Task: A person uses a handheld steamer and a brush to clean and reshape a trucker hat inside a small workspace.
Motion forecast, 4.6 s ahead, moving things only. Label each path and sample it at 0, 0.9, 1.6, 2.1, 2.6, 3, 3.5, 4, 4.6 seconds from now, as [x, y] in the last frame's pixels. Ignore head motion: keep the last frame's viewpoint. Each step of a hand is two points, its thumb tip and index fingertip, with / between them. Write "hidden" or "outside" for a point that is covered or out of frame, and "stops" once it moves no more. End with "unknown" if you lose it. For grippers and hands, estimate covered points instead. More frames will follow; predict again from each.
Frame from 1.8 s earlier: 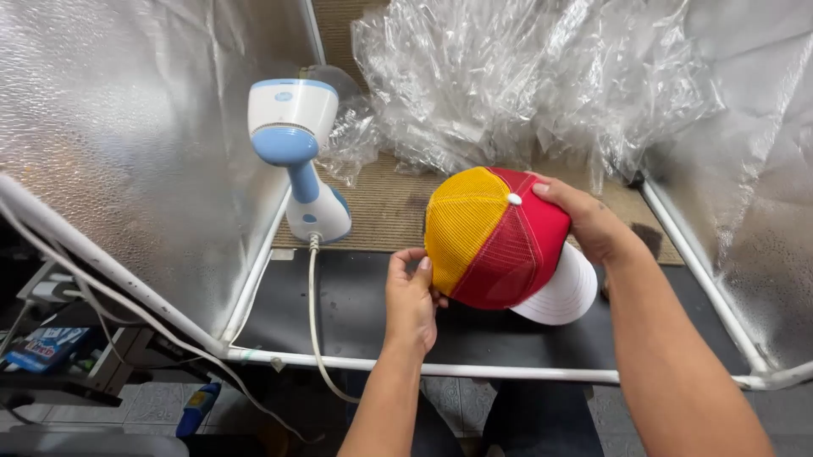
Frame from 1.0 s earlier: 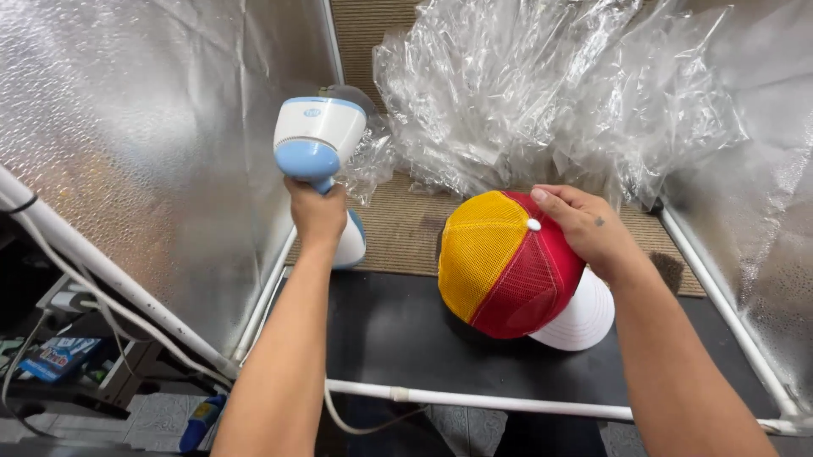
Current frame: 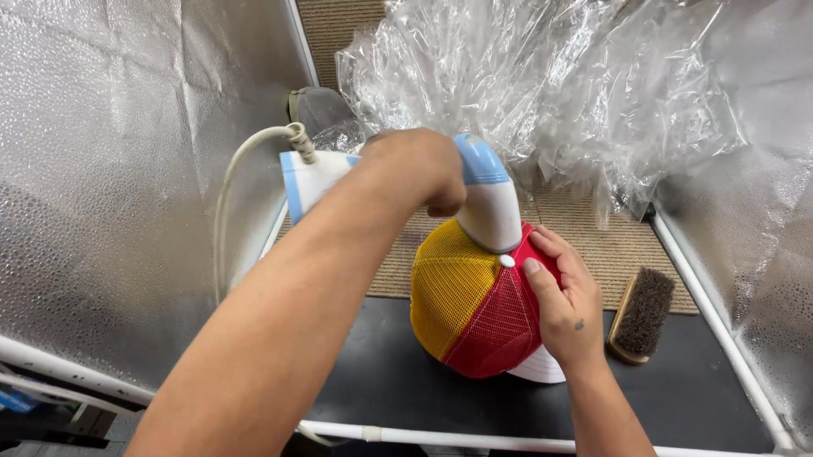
white and blue handheld steamer: [413, 182] [356, 191] [355, 201] [415, 162] [368, 180] [439, 151] [352, 187] [419, 160] [379, 174]
left hand: [434, 206]/[430, 180] [384, 223]/[377, 198] [377, 236]/[374, 210] [436, 197]/[445, 174] [401, 213]/[395, 183] [466, 186]/[467, 180] [378, 227]/[375, 201] [439, 202]/[444, 181] [415, 203]/[410, 189]
right hand: [530, 259]/[533, 235] [530, 263]/[534, 238] [530, 263]/[534, 238] [532, 263]/[536, 236] [529, 263]/[531, 239] [535, 267]/[538, 251] stops

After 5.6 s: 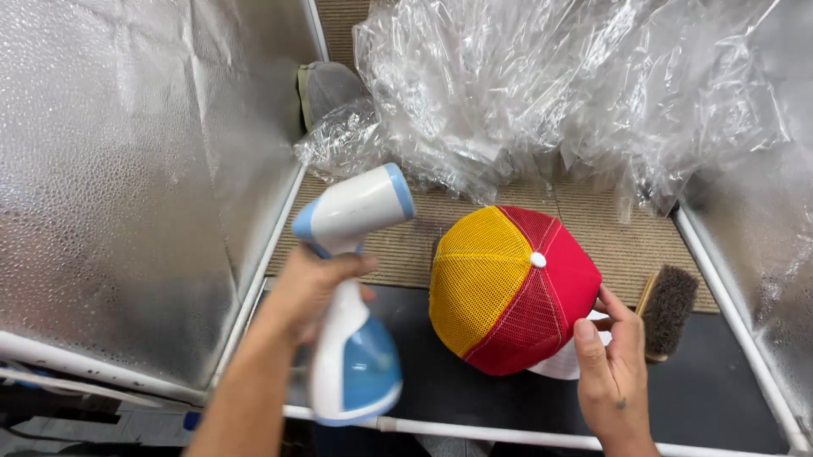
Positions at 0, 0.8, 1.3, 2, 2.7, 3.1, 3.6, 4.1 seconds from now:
white and blue handheld steamer: [348, 289] [440, 374] [358, 346] [372, 323] [365, 294] [361, 307] [355, 311] [367, 259]
red, yellow and white trucker hat: [513, 291] [524, 260] [526, 270] [528, 272] stops
left hand: [376, 265]/[363, 241] [461, 363]/[472, 329] [410, 334]/[400, 294] [419, 279]/[406, 285] [411, 276]/[403, 267] [411, 291]/[401, 282] [407, 299]/[396, 292] [425, 262]/[386, 227]
right hand: [587, 327]/[604, 284] [575, 210]/[548, 188] [528, 184]/[515, 194] [528, 193]/[515, 193] [528, 191]/[514, 193] stops

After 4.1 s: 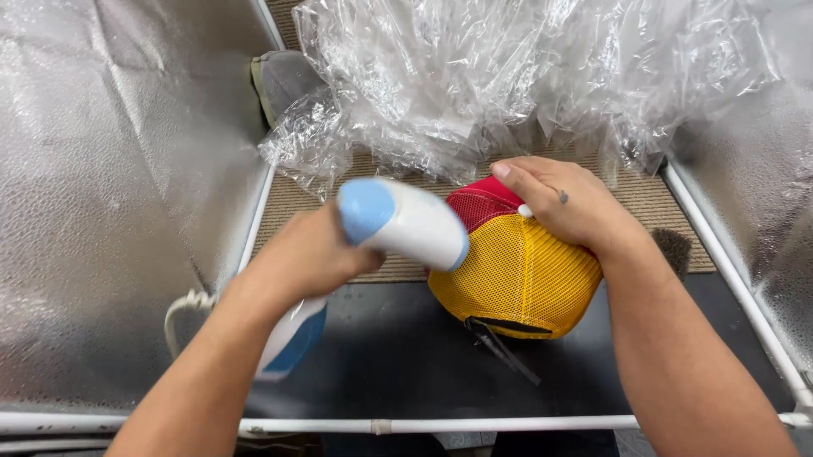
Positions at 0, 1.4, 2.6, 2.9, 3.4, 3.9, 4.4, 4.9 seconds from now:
white and blue handheld steamer: [340, 260] [356, 279] [370, 243] [345, 353] [407, 379] [409, 382] [374, 336] [362, 276]
left hand: [401, 258]/[359, 222] [412, 244]/[420, 251] [425, 240]/[398, 205] [405, 331]/[341, 295] [420, 331]/[422, 368] [421, 332]/[425, 352] [397, 289]/[396, 292] [397, 242]/[390, 248]

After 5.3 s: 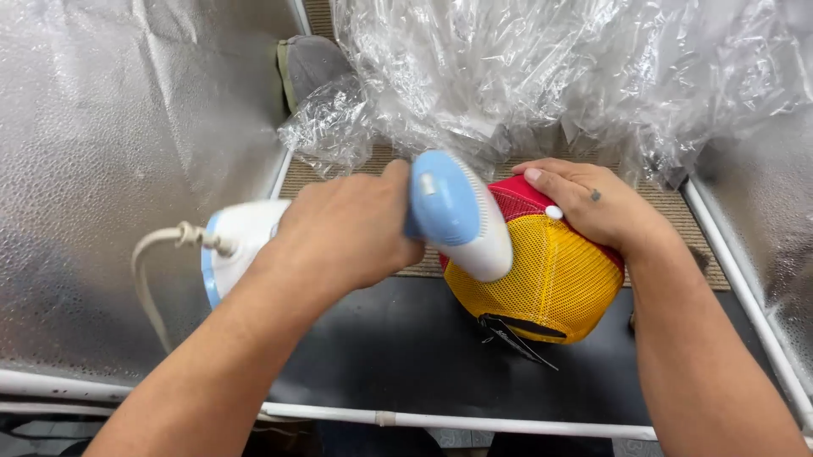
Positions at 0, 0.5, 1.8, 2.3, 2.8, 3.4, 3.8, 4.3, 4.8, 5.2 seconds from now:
white and blue handheld steamer: [362, 231] [365, 246] [409, 304] [444, 337] [393, 272] [370, 217] [370, 211] [386, 189] [399, 181] [342, 281]
left hand: [404, 239]/[392, 207] [426, 248]/[415, 219] [423, 277]/[408, 236] [459, 318]/[451, 294] [423, 243]/[405, 231] [425, 212]/[403, 178] [426, 205]/[405, 188] [440, 196]/[418, 169] [448, 187]/[439, 177] [405, 269]/[361, 237]
right hand: [531, 168]/[513, 175] [534, 168]/[516, 173] [633, 183]/[585, 187] [626, 164]/[565, 171] [620, 205]/[617, 192] [514, 139]/[503, 160] stops

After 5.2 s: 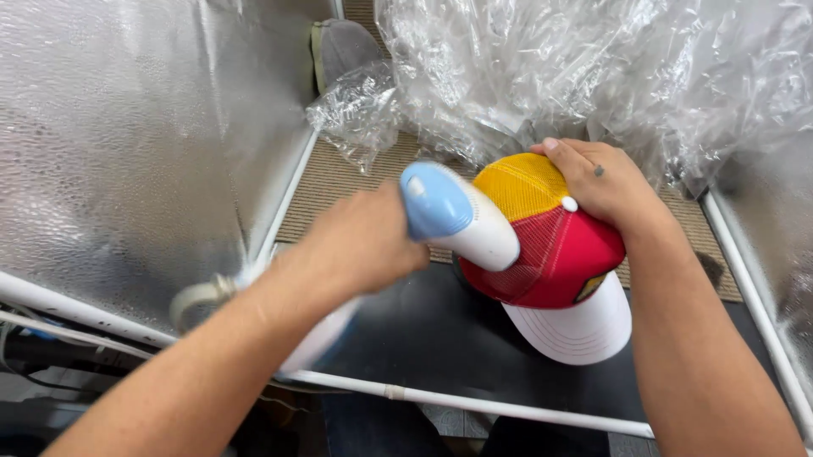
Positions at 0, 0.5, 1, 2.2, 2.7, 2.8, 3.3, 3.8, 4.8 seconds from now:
white and blue handheld steamer: [368, 254] [387, 310] [381, 275] [374, 273] [368, 223] [388, 203] [379, 268] [387, 272] [415, 303]
left hand: [432, 247]/[389, 215] [434, 266]/[420, 274] [429, 241]/[418, 246] [429, 246]/[418, 241] [436, 233]/[387, 186] [465, 211]/[414, 163] [406, 296]/[411, 238] [407, 265]/[413, 268] [427, 292]/[439, 298]

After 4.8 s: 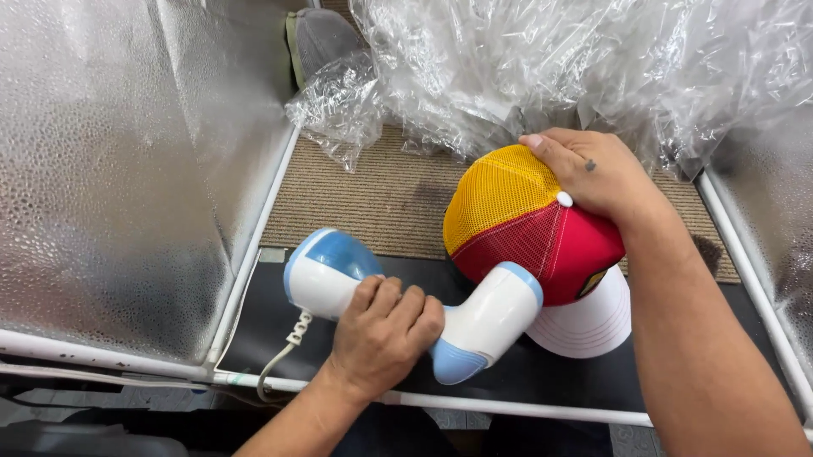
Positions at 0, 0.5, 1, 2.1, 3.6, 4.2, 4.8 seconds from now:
white and blue handheld steamer: [406, 311] [404, 311] [392, 303] [372, 287] [399, 202] [395, 208] [379, 242]
red, yellow and white trucker hat: [536, 241] [538, 243] [540, 244] [539, 245] [552, 253] stops
left hand: [419, 299]/[431, 304] [416, 298]/[430, 305] [404, 293]/[416, 299] [381, 279]/[390, 281] [485, 220]/[438, 196] [452, 217]/[421, 197] [428, 247]/[424, 212]

